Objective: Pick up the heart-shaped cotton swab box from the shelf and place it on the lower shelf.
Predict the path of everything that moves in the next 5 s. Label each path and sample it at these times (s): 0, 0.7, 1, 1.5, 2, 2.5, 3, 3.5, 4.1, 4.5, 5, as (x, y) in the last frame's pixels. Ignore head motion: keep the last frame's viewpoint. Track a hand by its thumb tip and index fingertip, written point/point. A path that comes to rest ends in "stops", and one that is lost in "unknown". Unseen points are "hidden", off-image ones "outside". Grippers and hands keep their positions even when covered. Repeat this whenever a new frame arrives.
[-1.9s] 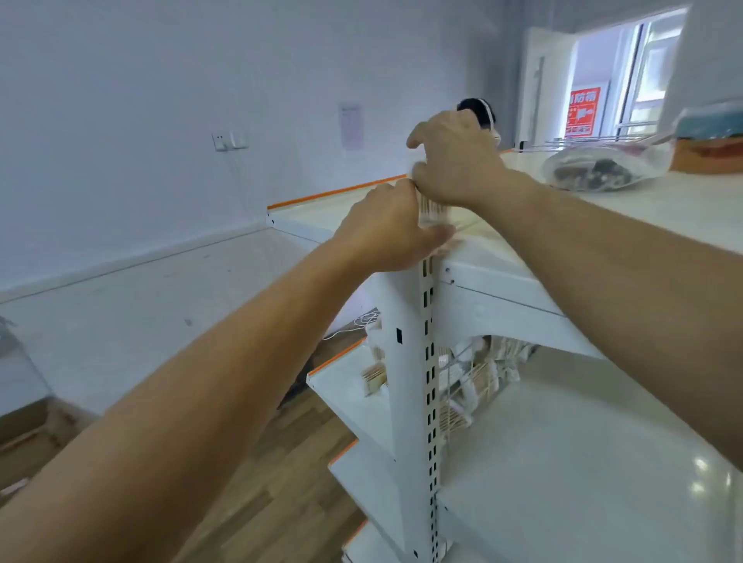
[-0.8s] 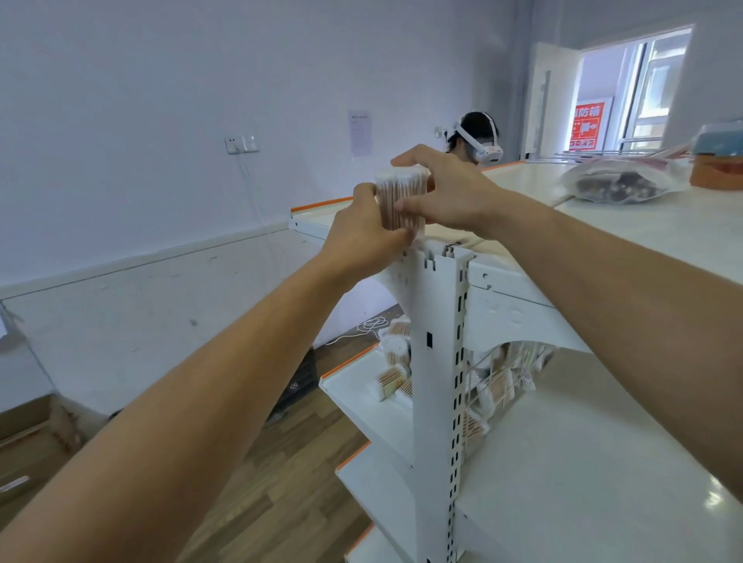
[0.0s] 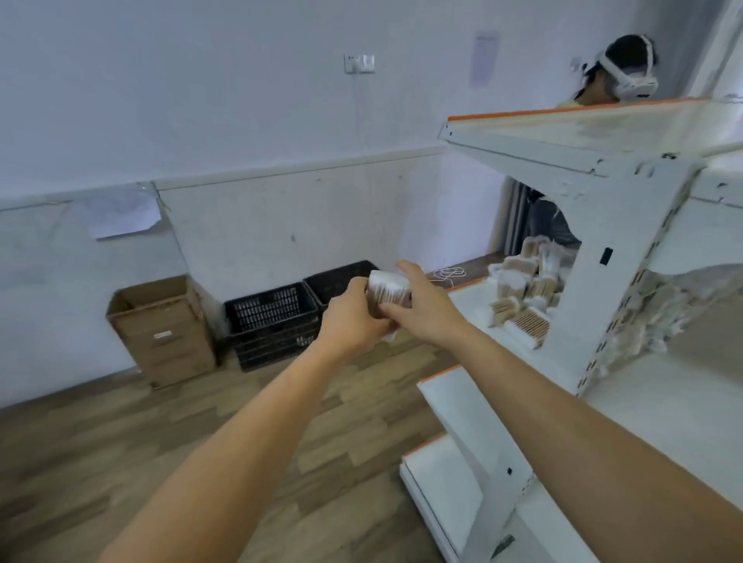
heart-shaped cotton swab box: (389, 293) (358, 325) (362, 309) (362, 295) (352, 269) (389, 257) (434, 234) (458, 226) (486, 231) (536, 220) (592, 224)
left hand: (396, 320)/(376, 293) (360, 340)/(361, 333) (367, 313)/(362, 315) (364, 291)/(366, 296) (352, 264)/(357, 267) (390, 257)/(391, 257) (436, 236)/(439, 238) (461, 225)/(464, 229) (484, 229)/(495, 234) (534, 221)/(546, 220) (588, 228)/(610, 227)
right hand: (379, 307)/(394, 261) (351, 324)/(353, 329) (361, 310)/(358, 312) (369, 289)/(367, 294) (360, 268)/(361, 269) (395, 254)/(401, 255) (440, 231)/(442, 229) (468, 225)/(468, 221) (496, 230)/(502, 234) (548, 221)/(552, 220) (602, 222)/(606, 220)

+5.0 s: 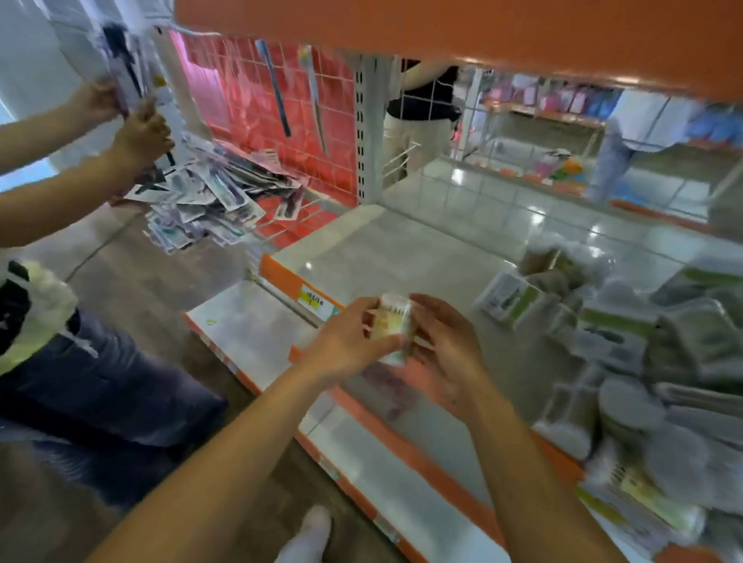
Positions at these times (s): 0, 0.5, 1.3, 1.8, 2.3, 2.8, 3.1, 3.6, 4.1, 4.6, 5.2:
heart-shaped cotton swab box: (392, 329) (387, 252) (365, 215) (378, 198) (388, 191) stops
heart-shaped cotton swab box: hidden (539, 253) (539, 253) (539, 253) (539, 253) (539, 253) (539, 253) (539, 253) (539, 253) (546, 248) (497, 234)
left hand: (406, 338)/(385, 304) (392, 267)/(387, 238) (369, 226)/(364, 207) (380, 213)/(376, 199) (392, 203)/(387, 196) (386, 216)/(377, 201) (386, 232)/(379, 208) (437, 260)/(442, 238) (519, 251)/(531, 221) (547, 257)/(553, 229) (516, 247)/(502, 222)
right hand: (408, 310)/(404, 302) (399, 246)/(408, 235) (355, 236)/(384, 225) (349, 243)/(361, 249) (347, 250)/(355, 243) (346, 252)/(355, 244) (359, 245)/(360, 251) (426, 268)/(422, 268) (510, 268)/(517, 261) (540, 285)/(548, 277) (516, 262)/(521, 252)

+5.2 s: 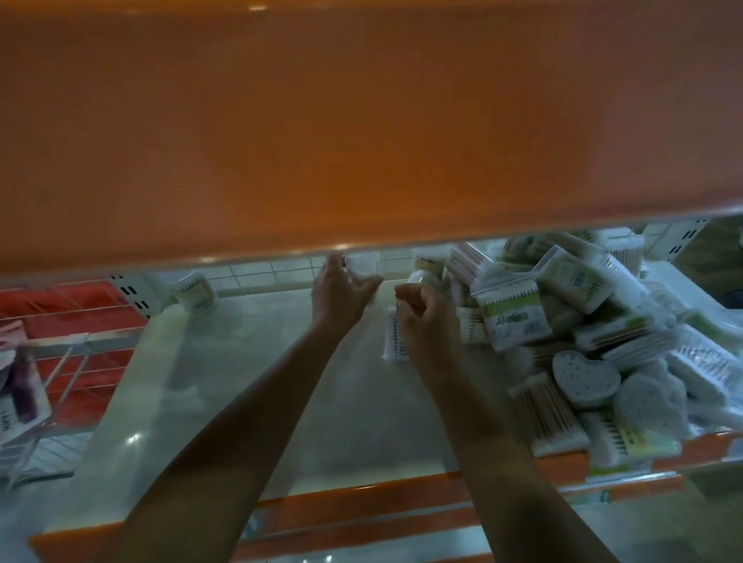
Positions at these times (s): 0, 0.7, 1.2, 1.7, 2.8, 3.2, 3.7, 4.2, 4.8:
heart-shaped cotton swab box: (349, 269) (316, 296) (298, 313) (260, 329) (179, 308) (179, 304) (171, 307) stops
left hand: (380, 276)/(348, 256) (333, 302)/(297, 287) (319, 335)/(276, 285) (274, 351)/(240, 304) (195, 321)/(158, 296) (195, 317)/(157, 292) (211, 318)/(151, 286) (323, 353)/(309, 309) (352, 358)/(342, 317)
right hand: (402, 299)/(397, 284) (311, 307)/(328, 272) (308, 301)/(313, 281) (278, 316)/(276, 298) (216, 363)/(236, 322) (222, 367)/(247, 326) (245, 355)/(269, 316) (370, 297)/(387, 267) (458, 281)/(490, 253)

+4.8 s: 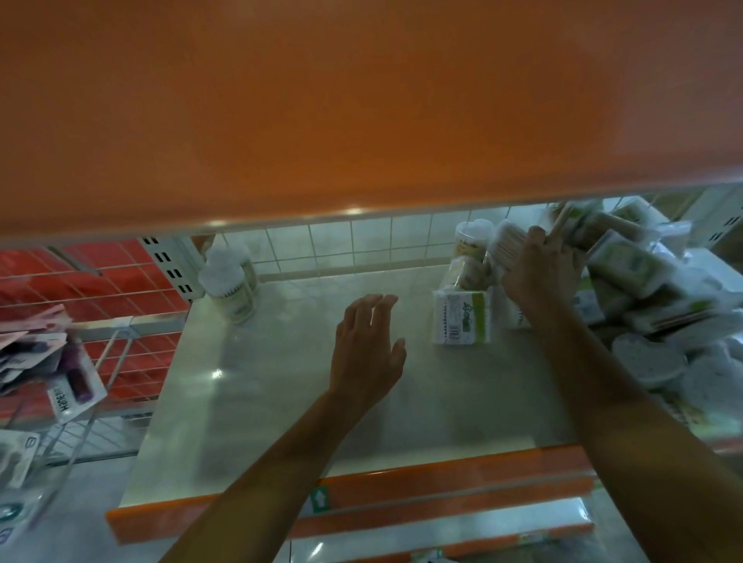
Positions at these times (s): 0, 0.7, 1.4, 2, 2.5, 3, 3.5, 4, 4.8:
heart-shaped cotton swab box: (509, 247) (411, 273) (373, 291) (359, 302) (340, 311) (294, 325) (222, 319) stops
left hand: (402, 341)/(391, 301) (378, 307)/(357, 273) (360, 294)/(351, 266) (358, 318)/(324, 280) (350, 332)/(310, 285) (312, 338)/(268, 302) (241, 329)/(194, 305) (242, 330)/(195, 299) (235, 341)/(183, 321)
right hand: (506, 265)/(539, 238) (398, 304)/(420, 260) (367, 326)/(376, 277) (373, 309)/(351, 297) (372, 299)/(325, 316) (326, 313)/(303, 329) (290, 343)/(294, 330) (291, 346)/(296, 333) (296, 350)/(301, 335)

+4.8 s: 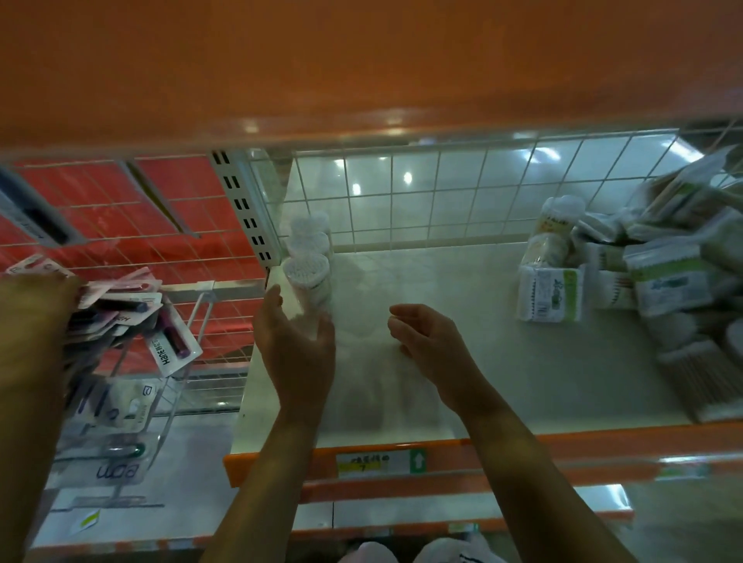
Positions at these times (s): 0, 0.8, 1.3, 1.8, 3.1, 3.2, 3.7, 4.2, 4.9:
heart-shaped cotton swab box: (701, 381) (701, 381) (701, 381) (701, 381) (624, 322) (617, 317) (553, 313) (464, 323) (331, 327)
left hand: (327, 308)/(279, 286) (511, 362)/(503, 318) (667, 403)/(645, 340) outside/(709, 339) (612, 297)/(644, 320) (596, 296)/(637, 320) (560, 334)/(559, 322) (513, 336)/(458, 296) (362, 331)/(313, 307)
right hand: (389, 320)/(389, 305) (535, 341)/(537, 314) (710, 345)/(703, 325) outside (637, 355)/(645, 289) (627, 346)/(638, 284) (553, 339)/(566, 288) (464, 362)/(476, 299) (427, 362)/(435, 316)

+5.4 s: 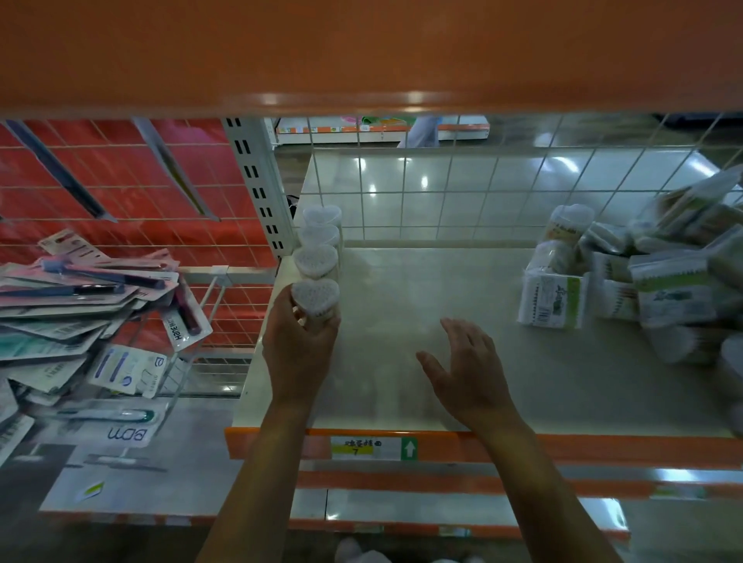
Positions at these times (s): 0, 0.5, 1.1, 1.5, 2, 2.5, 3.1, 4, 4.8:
left hand: (341, 310)/(306, 289) (342, 302)/(300, 276) (362, 294)/(321, 254) (448, 321)/(431, 269) (527, 345)/(518, 288) (575, 343)/(570, 286) outside/(736, 323) outside outside
right hand: (419, 349)/(444, 313) (419, 346)/(439, 315) (428, 340)/(447, 309) (466, 341)/(483, 309) (543, 345)/(558, 315) (601, 349)/(617, 323) outside outside outside

